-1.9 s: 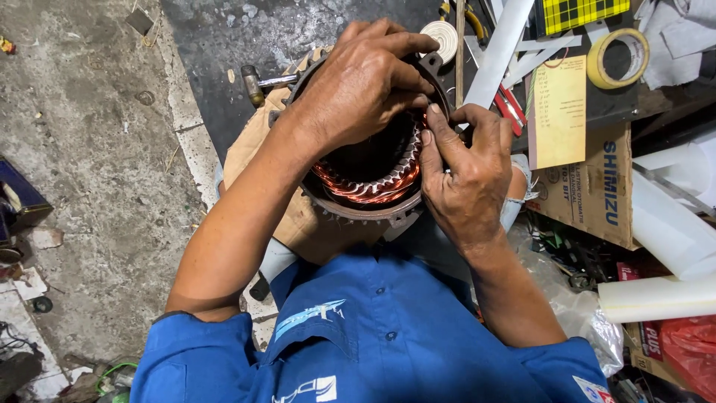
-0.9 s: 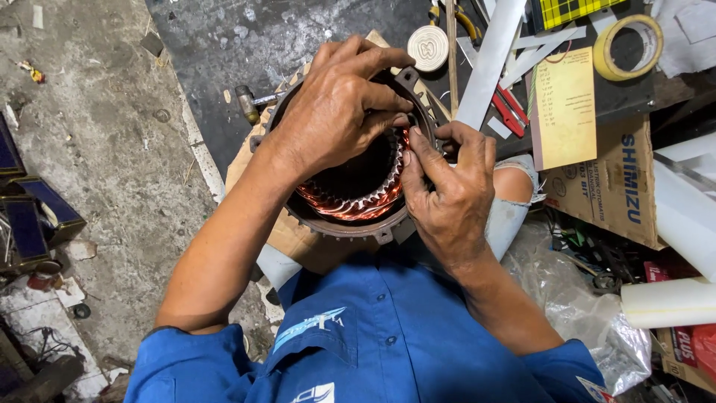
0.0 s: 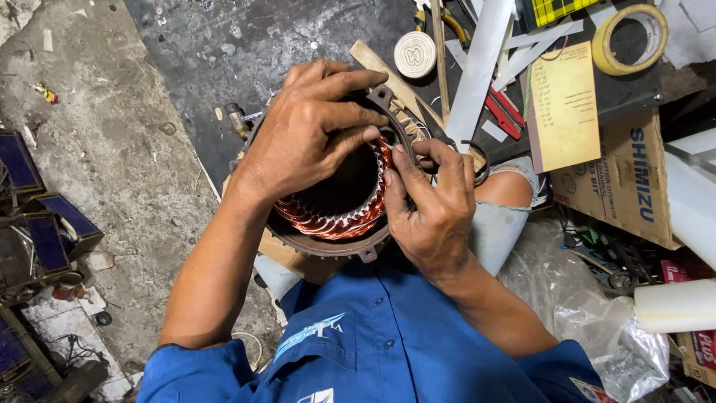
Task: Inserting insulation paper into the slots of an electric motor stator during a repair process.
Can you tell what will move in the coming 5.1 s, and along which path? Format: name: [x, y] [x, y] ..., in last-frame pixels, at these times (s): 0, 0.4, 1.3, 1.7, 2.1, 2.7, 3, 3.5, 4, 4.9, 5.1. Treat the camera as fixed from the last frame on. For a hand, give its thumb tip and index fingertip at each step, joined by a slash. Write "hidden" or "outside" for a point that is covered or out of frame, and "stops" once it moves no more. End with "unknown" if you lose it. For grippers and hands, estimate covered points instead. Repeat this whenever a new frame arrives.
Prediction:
motor stator with copper windings: [330, 174] [330, 171] [322, 198] stops
small insulation paper piece: hidden hidden [434, 180] [397, 214] [359, 203] [338, 203] [331, 200] [317, 218] [322, 231] [323, 238] [321, 243]
scissors with orange-wrapped handle: [456, 148] [456, 148] [456, 148] [456, 148] [444, 141] [443, 136] [448, 146] [433, 248] [384, 264] [394, 254] [399, 250]
left hand: [377, 134]/[379, 122] [372, 131]/[375, 122] [352, 144]/[353, 118] [397, 224]/[402, 201] [363, 211]/[361, 187] [348, 209]/[331, 186] [341, 208]/[325, 187] [328, 224]/[310, 203] [335, 237]/[317, 220] [340, 249]/[323, 223] [337, 254]/[320, 227]
right hand: [393, 173]/[394, 144] [403, 170]/[398, 147] [427, 165]/[427, 168] [431, 222]/[425, 210] [459, 182]/[469, 162] [461, 172]/[466, 159] [465, 179]/[472, 165] [416, 286]/[432, 254] [351, 302]/[393, 277] [368, 292]/[406, 278] [374, 288]/[410, 278]

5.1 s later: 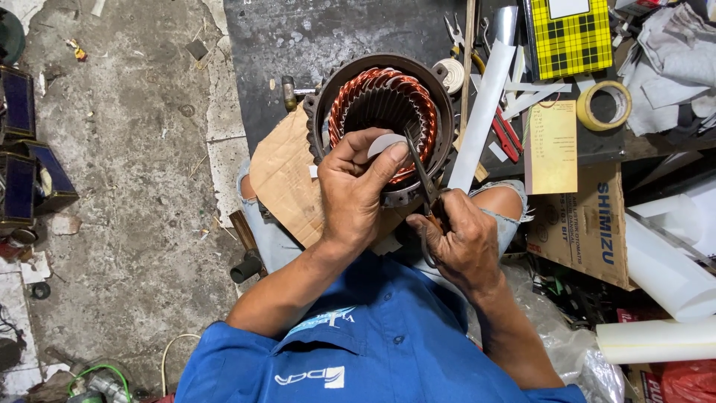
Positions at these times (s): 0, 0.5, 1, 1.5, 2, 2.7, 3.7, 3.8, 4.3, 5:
small insulation paper piece: [386, 143] [387, 147] [391, 151] [389, 141] [399, 142] [431, 161] [445, 120] [443, 119] hidden hidden
scissors with orange-wrapped handle: [428, 190] [436, 198] [438, 198] [499, 149] [461, 149] hidden hidden hidden hidden hidden
left hand: [400, 150]/[386, 134] [404, 158]/[391, 137] [412, 169]/[404, 144] [399, 148]/[405, 134] [396, 145]/[402, 131] [423, 163]/[433, 151] [437, 180]/[433, 136] [435, 182]/[433, 137] [430, 177]/[428, 149] [426, 176]/[425, 156]
right hand: [405, 216]/[433, 218] [418, 220]/[445, 221] [421, 221]/[448, 221] [478, 165]/[500, 181] [459, 175]/[475, 158] [436, 159]/[436, 150] [453, 119]/[452, 115] [450, 118]/[450, 114] [445, 120]/[443, 118] [449, 126]/[443, 120]

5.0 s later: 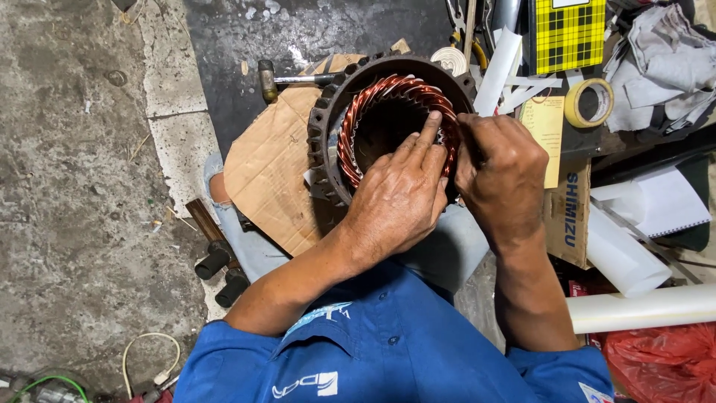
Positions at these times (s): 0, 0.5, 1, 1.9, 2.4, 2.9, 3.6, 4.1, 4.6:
left hand: [439, 181]/[435, 158] [433, 177]/[434, 132] [436, 175]/[438, 119] [442, 171]/[450, 113] [445, 168]/[448, 112] [435, 174]/[431, 105] [438, 171]/[440, 109] [441, 167]/[441, 109] [445, 164]/[441, 109]
right hand: [465, 128]/[459, 122] [464, 134]/[457, 126] [465, 131]/[458, 121] [451, 150]/[454, 124] [449, 153]/[457, 126] [467, 138]/[470, 121] [461, 124]/[467, 123] [450, 142]/[457, 111] [450, 147]/[452, 111]

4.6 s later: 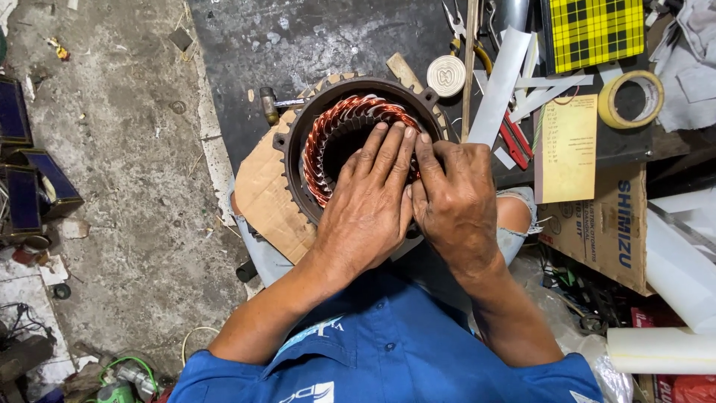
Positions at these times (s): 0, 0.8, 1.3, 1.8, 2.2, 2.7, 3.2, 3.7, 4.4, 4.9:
scissors with orange-wrapped handle: hidden hidden hidden [442, 221] [442, 221] [459, 207] [428, 359] outside outside outside
small insulation paper piece: hidden hidden hidden [310, 190] [299, 186] [246, 201] [255, 225] [299, 238] [309, 246] [313, 246]
left hand: [414, 188]/[407, 132] [417, 187]/[409, 131] [362, 192]/[361, 166] [311, 201]/[303, 179] [304, 189]/[299, 177] [249, 206]/[237, 192] [256, 227]/[251, 205] [301, 242]/[295, 221] [316, 247]/[304, 230] [319, 247]/[308, 229]
right hand: [420, 170]/[417, 133] [421, 170]/[421, 131] [433, 168]/[416, 140] [497, 194]/[508, 168] [476, 191]/[485, 173] [486, 196]/[491, 179] [493, 220]/[515, 207] [383, 294]/[402, 277] [353, 293]/[391, 286] [355, 291]/[390, 284]

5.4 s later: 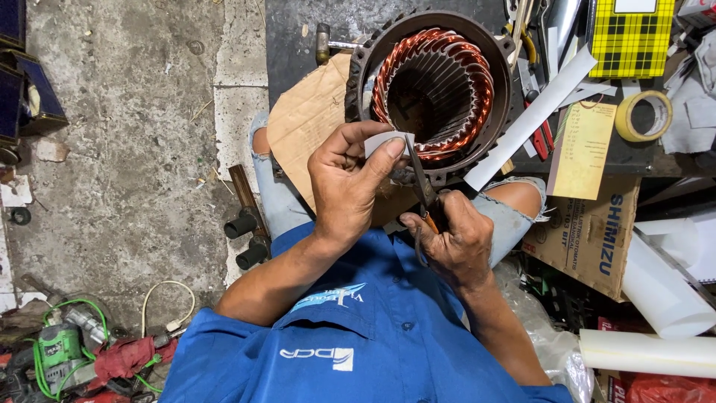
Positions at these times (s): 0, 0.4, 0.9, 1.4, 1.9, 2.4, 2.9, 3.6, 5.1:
scissors with orange-wrapped handle: [426, 193] [433, 195] [447, 197] [455, 201] [455, 202] [454, 203] [458, 206] [456, 211] [450, 221]
small insulation paper piece: [388, 143] [392, 145] [394, 150] [395, 156] [403, 153] [405, 162] [409, 168] [407, 179] [392, 207]
left hand: [397, 147]/[384, 130] [399, 149]/[388, 128] [407, 159]/[400, 123] [407, 167]/[403, 119] [400, 157]/[404, 147] [404, 164]/[407, 154] [403, 167]/[408, 160] [403, 173]/[407, 172] [390, 193]/[401, 201]
right hand: [401, 211]/[432, 213] [405, 215]/[434, 218] [416, 219]/[445, 218] [422, 223]/[449, 223] [423, 224]/[449, 223] [425, 226]/[450, 224] [424, 227]/[449, 223] [425, 233]/[449, 229] [420, 244]/[446, 234]

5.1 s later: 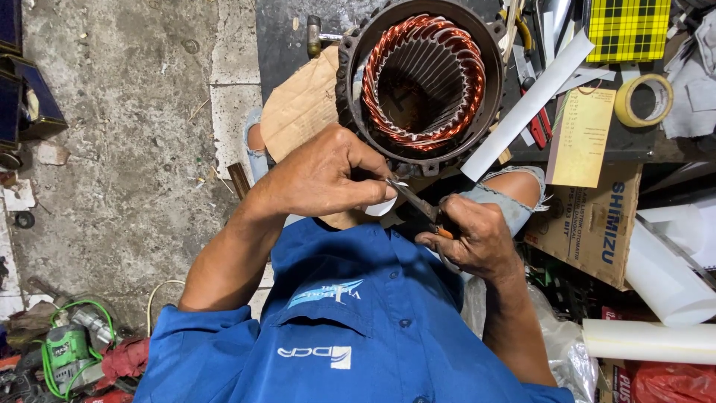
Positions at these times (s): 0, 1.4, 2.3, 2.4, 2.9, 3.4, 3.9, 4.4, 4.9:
scissors with orange-wrapped handle: [428, 213] [428, 188] [436, 191] [438, 193] [444, 199] [447, 200] [450, 203] stops
small insulation paper piece: [384, 201] [391, 137] [397, 142] [398, 141] [404, 153] [409, 167] [412, 177] [407, 182] [403, 185]
left hand: [381, 187]/[392, 195] [404, 141]/[391, 126] [403, 144]/[395, 130] [398, 141]/[395, 128] [409, 156]/[407, 144] [409, 163]/[411, 153] [412, 170]/[413, 161] [409, 176]/[410, 166] [405, 182]/[407, 176]
right hand: [416, 237]/[442, 227] [404, 206]/[436, 211] [412, 207]/[442, 213] [415, 211]/[446, 215] [427, 219]/[457, 217] [433, 223]/[460, 218] [435, 228]/[462, 220] stops

